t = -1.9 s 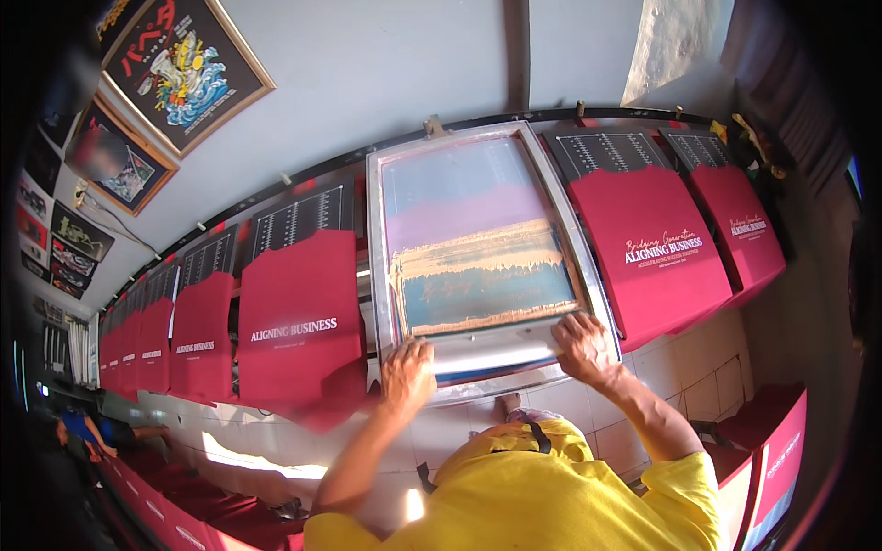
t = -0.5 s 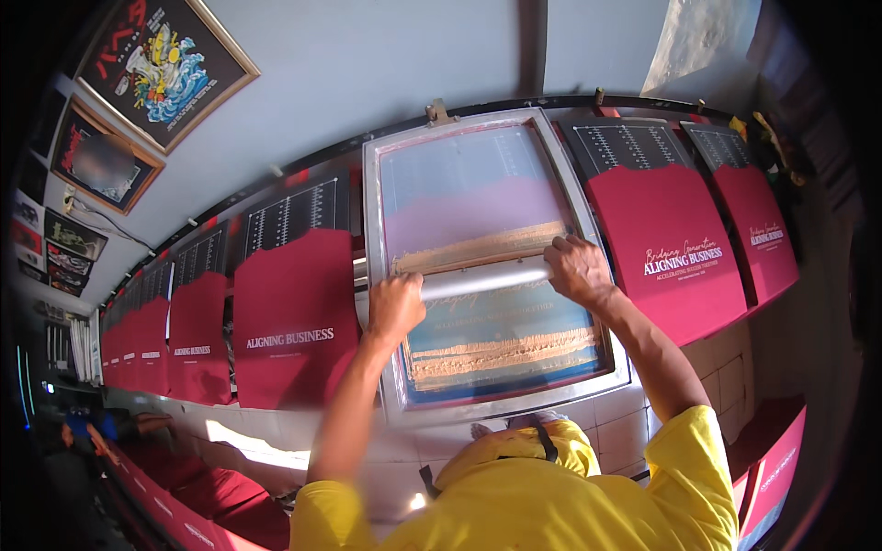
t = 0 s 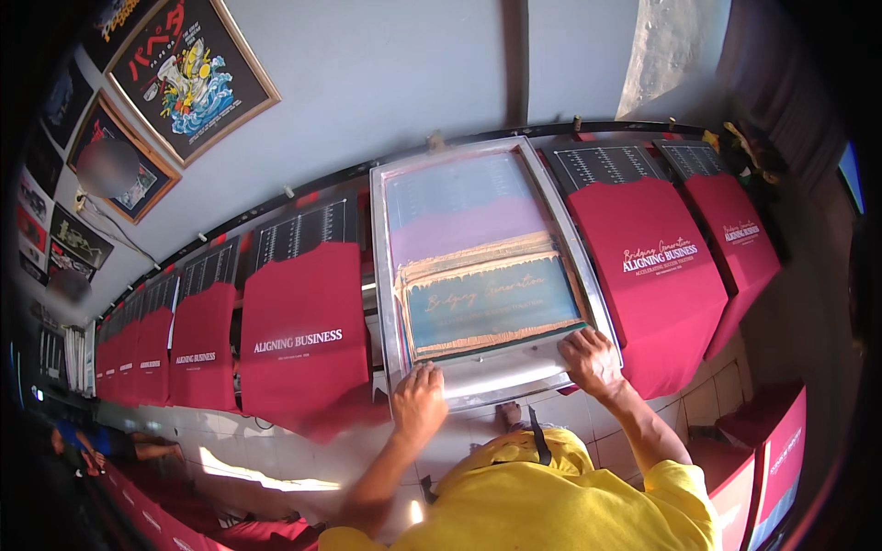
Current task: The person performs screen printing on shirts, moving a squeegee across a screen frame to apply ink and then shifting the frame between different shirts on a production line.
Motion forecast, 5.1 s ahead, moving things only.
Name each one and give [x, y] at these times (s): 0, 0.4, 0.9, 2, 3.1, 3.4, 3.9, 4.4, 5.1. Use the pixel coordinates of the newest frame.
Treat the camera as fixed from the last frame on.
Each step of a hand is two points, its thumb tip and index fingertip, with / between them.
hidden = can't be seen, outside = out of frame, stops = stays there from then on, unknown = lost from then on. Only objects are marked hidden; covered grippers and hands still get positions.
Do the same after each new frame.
aluminium screen printing frame: [482, 262] [482, 262] [483, 263] [331, 301] [304, 298] [311, 299] [293, 305] stops
metal-handled squeegee: [502, 369] [509, 382] [466, 392] [466, 392] [466, 392] [466, 392] [307, 411] [294, 375] [299, 323]
left hand: [430, 387]/[435, 370] [442, 410]/[446, 381] [387, 368]/[377, 362] [268, 391]/[274, 393] [248, 377]/[256, 383] [253, 377]/[258, 377] [281, 444]/[292, 456] [312, 428]/[329, 435] [316, 440]/[322, 448]
right hand: [569, 355]/[566, 345] [550, 392]/[557, 361] [599, 309]/[600, 301] [480, 356]/[481, 347] [420, 346]/[423, 341] [417, 349]/[420, 342] [332, 437]/[316, 410] [316, 384]/[306, 372] [316, 326]/[313, 319]

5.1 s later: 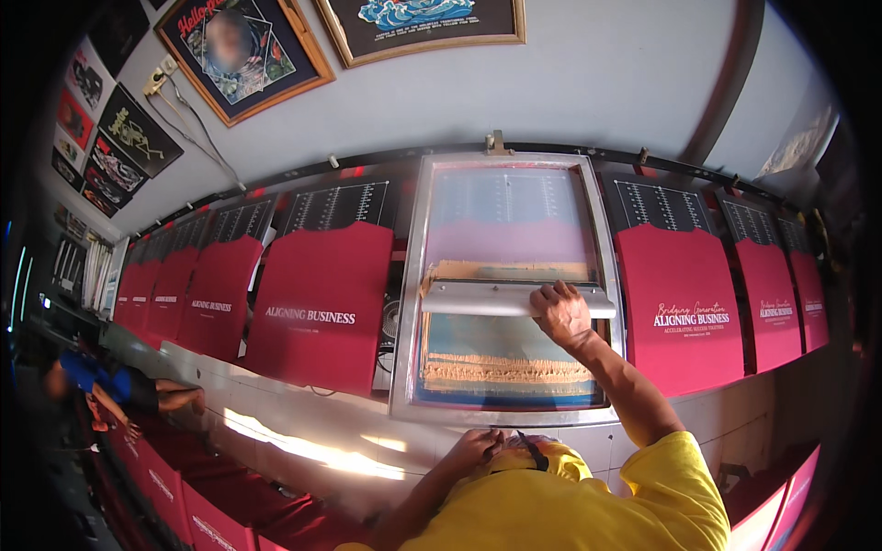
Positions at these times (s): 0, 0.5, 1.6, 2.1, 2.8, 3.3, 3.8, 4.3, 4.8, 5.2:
aluminium screen printing frame: [507, 275] [507, 275] [507, 275] [507, 275] [507, 275] [507, 275] [507, 275] [518, 278] [510, 279] [428, 276]
metal-handled squeegee: [515, 299] [527, 318] [511, 381] [508, 299] [505, 362] [512, 316] [510, 381] [500, 399] stops
left hand: [498, 434]/[502, 442] [501, 430]/[496, 439] [434, 380]/[444, 366] [435, 300]/[445, 293] [439, 343]/[444, 334] [435, 322]/[440, 318] [435, 414]/[447, 388] [395, 366]/[386, 355] [388, 358]/[391, 365] [325, 362]/[328, 364]
right hand: [539, 308]/[540, 299] [549, 339]/[547, 324] [581, 393]/[581, 383] [581, 301]/[579, 297] [581, 355]/[580, 346] [585, 328]/[585, 321] [555, 427]/[571, 397] [618, 359]/[624, 351] [625, 356]/[618, 369] [567, 371]/[563, 384]

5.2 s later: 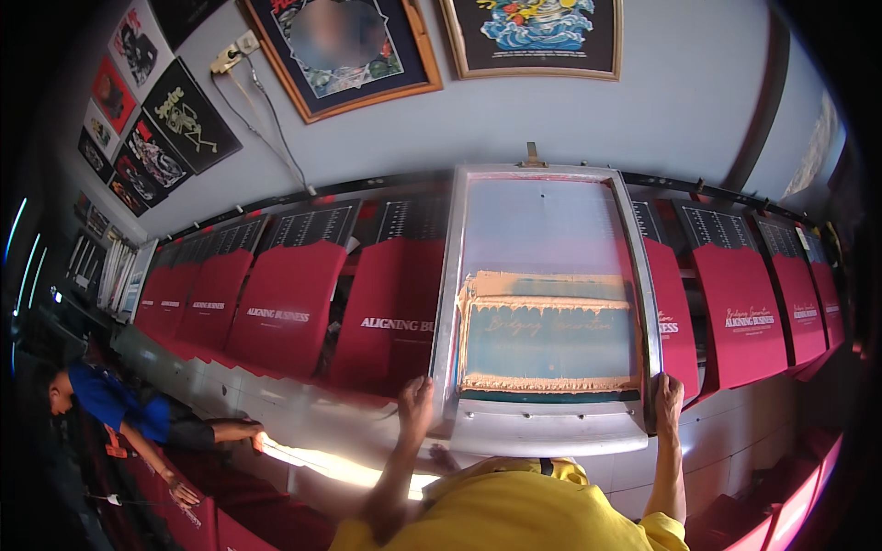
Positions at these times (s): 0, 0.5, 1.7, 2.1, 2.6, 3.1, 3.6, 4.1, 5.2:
aluminium screen printing frame: [547, 289] [447, 290] [437, 283] stops
metal-handled squeegee: [549, 428] [549, 428] [549, 428] [481, 395] [482, 330] [476, 297] [473, 379] [463, 352] [447, 390]
left hand: [428, 381]/[426, 384] [337, 363]/[340, 373] [326, 354]/[327, 358] [392, 438]/[399, 447] [413, 420]/[415, 437] [408, 428]/[403, 435] [371, 402]/[371, 375] [357, 346]/[363, 342] [351, 364]/[359, 357]
right hand: [666, 373]/[660, 387] [567, 373]/[565, 384] [531, 365]/[538, 364] [445, 417]/[431, 395] [449, 335]/[446, 325] [453, 303]/[458, 291] [445, 377]/[444, 371] [483, 363]/[479, 357] [483, 382]/[476, 369]

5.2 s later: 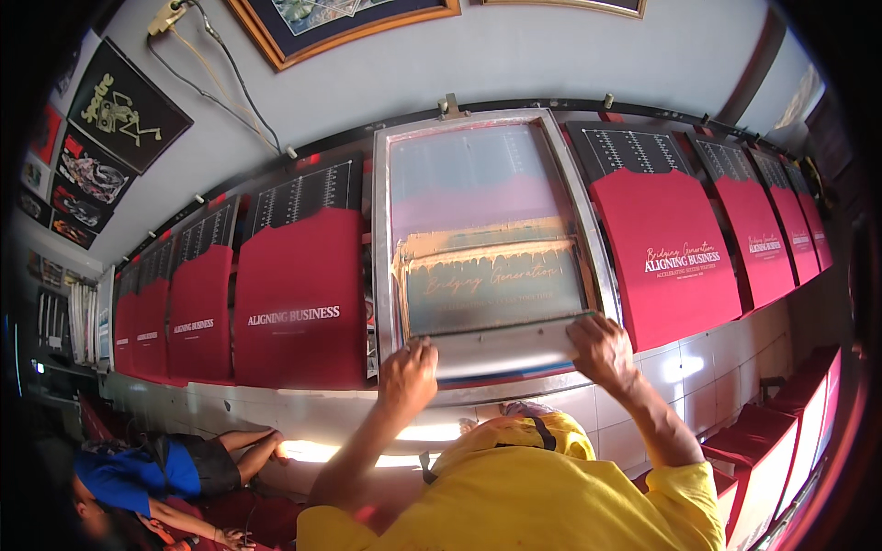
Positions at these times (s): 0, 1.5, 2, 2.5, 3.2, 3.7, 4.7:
aluminium screen printing frame: [485, 237] [485, 237] [482, 243] [483, 242] [335, 274] [310, 269] [287, 279]
metal-handled squeegee: [502, 349] [502, 373] [509, 376] stops
left hand: [419, 357]/[428, 346] [437, 399]/[440, 373] [382, 351]/[375, 344] [383, 340]/[381, 353] [264, 367]/[271, 369] [245, 344]/[252, 350] [232, 363]/[239, 364]
right hand: [579, 340]/[574, 329] [546, 399]/[567, 358] [615, 305]/[616, 296] [624, 304]/[618, 314] [475, 346]/[476, 336] [421, 334]/[423, 326] [374, 360]/[376, 339]

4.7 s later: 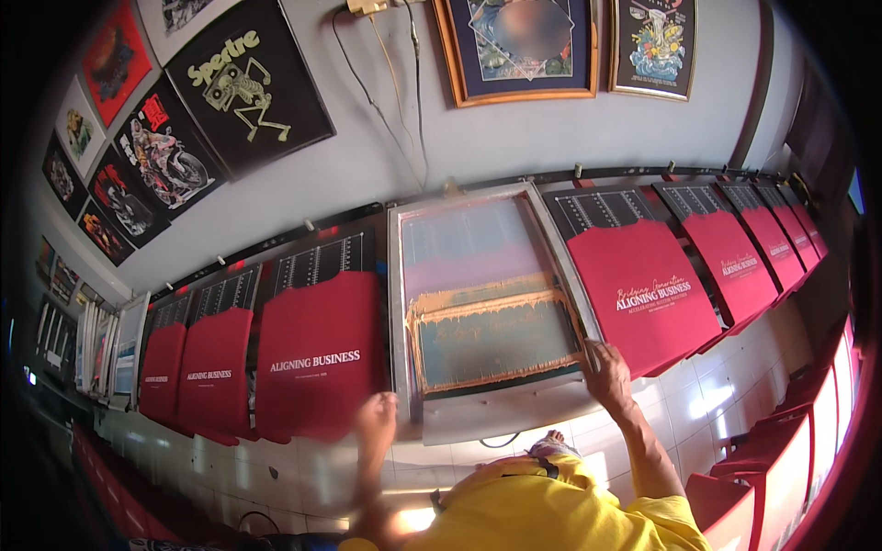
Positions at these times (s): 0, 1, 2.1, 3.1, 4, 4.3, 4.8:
metal-handled squeegee: [511, 409] [492, 312] [504, 378] [492, 339] [493, 358] [489, 320] [509, 409]
left hand: [396, 399]/[399, 401] [509, 431]/[516, 443] [440, 402]/[441, 382] [423, 340]/[427, 333] [425, 345]/[427, 342] [422, 320]/[423, 320] [441, 426]/[446, 409]
right hand: [583, 363]/[587, 342] [516, 309]/[513, 304] [540, 370]/[530, 359] [551, 314]/[548, 310] [552, 324]/[551, 319] [548, 299]/[549, 296] [567, 408]/[568, 390]

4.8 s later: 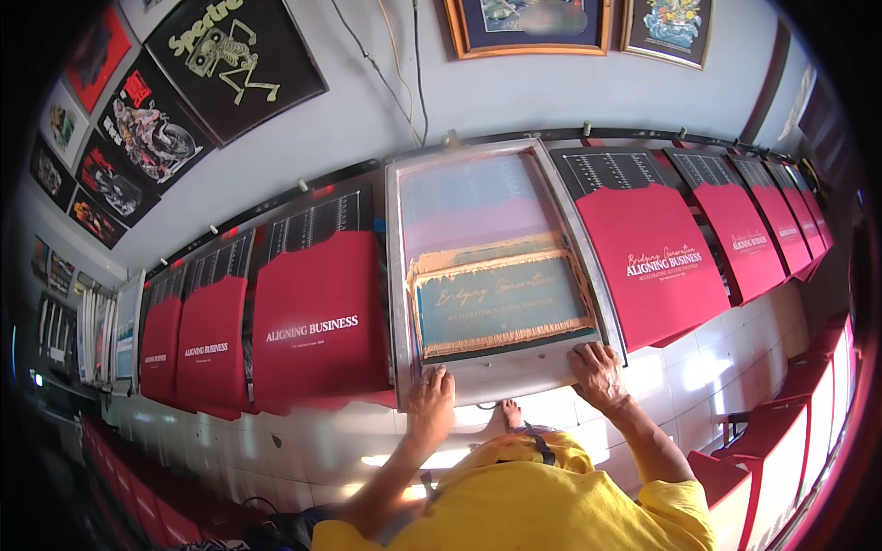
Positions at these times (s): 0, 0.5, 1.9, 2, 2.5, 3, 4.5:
aluminium screen printing frame: [492, 262] [488, 260] [380, 309] [368, 312] [310, 316] [288, 300] [276, 291]
metal-handled squeegee: [511, 373] [444, 406] stops
left hand: [443, 394]/[448, 376] [413, 366]/[391, 345] [307, 423]/[322, 437] [302, 425]/[316, 437] [273, 428]/[288, 435] [261, 414]/[275, 429] [238, 406]/[253, 417]
right hand: [574, 377]/[575, 358] [604, 325]/[610, 308] [530, 314]/[523, 305] [514, 311]/[507, 302] [446, 292]/[438, 284] [420, 268]/[413, 262] [388, 282]/[380, 276]

